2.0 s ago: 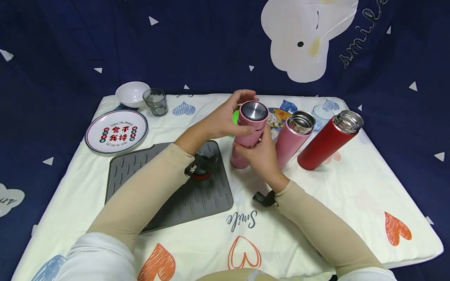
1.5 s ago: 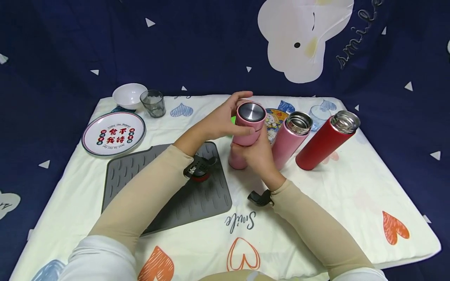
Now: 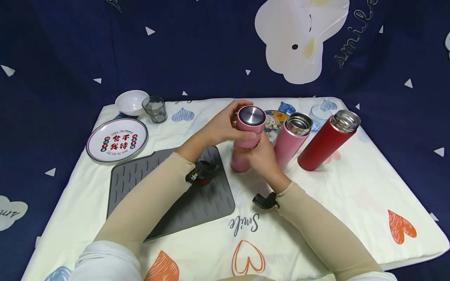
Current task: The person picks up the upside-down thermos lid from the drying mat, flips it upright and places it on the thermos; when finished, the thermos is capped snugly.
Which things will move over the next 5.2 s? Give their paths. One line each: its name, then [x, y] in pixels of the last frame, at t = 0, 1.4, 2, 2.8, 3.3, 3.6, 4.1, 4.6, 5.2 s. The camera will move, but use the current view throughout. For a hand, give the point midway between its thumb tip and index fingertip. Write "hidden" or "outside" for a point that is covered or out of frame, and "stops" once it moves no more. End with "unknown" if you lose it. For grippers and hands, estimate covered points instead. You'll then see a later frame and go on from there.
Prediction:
pink thermos lid: hidden hidden hidden [172, 171] [229, 184] [230, 184] [228, 179] [229, 169] [283, 154]
pink thermos bottle: [290, 141] [290, 141] [290, 141] [290, 141] [290, 141] [290, 141] [290, 141] [282, 156] [269, 179]
left hand: [250, 120] [251, 122] [217, 132] [166, 179] [221, 186] [226, 186] [226, 184] [227, 172] [282, 156]
right hand: [234, 138] [236, 140] [245, 155] [242, 195] [228, 187] [231, 186] [285, 146] [272, 156] [261, 182]

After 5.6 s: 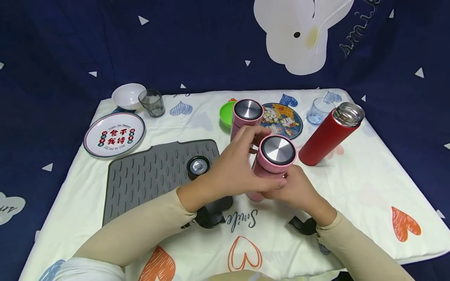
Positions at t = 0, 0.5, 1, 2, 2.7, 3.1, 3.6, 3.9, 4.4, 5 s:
pink thermos lid: [276, 154] [276, 154] [275, 153] [275, 156] [275, 156] [273, 158] [273, 158] [273, 159] [275, 159] [295, 145]
pink thermos bottle: [264, 176] [264, 175] [263, 177] [264, 180] [263, 178] [262, 179] [262, 180] [262, 179] [262, 180] [278, 167]
left hand: [274, 156] [276, 154] [277, 154] [275, 154] [277, 157] [275, 159] [276, 160] [274, 158] [276, 162] [253, 170]
right hand: [256, 179] [255, 177] [254, 176] [256, 181] [254, 183] [255, 184] [254, 183] [254, 184] [255, 184] [264, 169]

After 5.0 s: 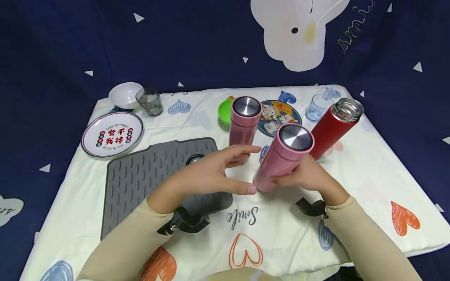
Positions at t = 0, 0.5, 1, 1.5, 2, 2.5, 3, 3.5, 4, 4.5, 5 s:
pink thermos lid: [295, 141] [295, 106] stops
red thermos lid: [195, 159] [195, 165] [199, 164] [225, 184] [243, 185] [230, 169] [218, 164] [249, 158] [284, 157] [277, 157] [277, 157]
pink thermos bottle: [278, 165] [281, 132] stops
red thermos bottle: [332, 130] [332, 130] [332, 130] [332, 130] [332, 130] [332, 130] [326, 135] [277, 175] [268, 181] [264, 177] [265, 177]
left hand: [252, 167] [200, 160] [197, 167] [225, 187] [244, 184] [232, 173] [220, 166] [254, 160] [282, 158] [277, 157] [277, 155]
right hand: [263, 167] [270, 131] [272, 134] [259, 188] [246, 185] unknown

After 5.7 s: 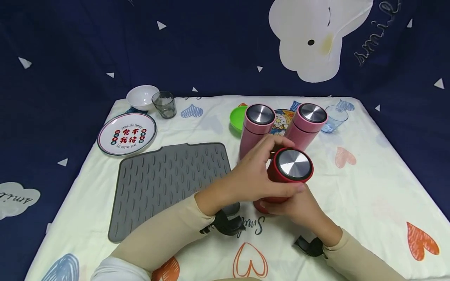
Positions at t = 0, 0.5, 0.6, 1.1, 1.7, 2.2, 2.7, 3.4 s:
red thermos lid: [292, 166] [291, 167] [290, 166] [291, 165] [291, 166] [291, 166] [290, 168] [352, 148]
red thermos bottle: [275, 190] [271, 191] [271, 191] [273, 191] [274, 191] [274, 189] [275, 191] [327, 166]
left hand: [291, 166] [294, 169] [293, 169] [293, 168] [292, 169] [294, 171] [294, 171] [270, 190]
right hand: [260, 192] [260, 190] [259, 190] [260, 191] [260, 190] [259, 192] [260, 192] [298, 174]

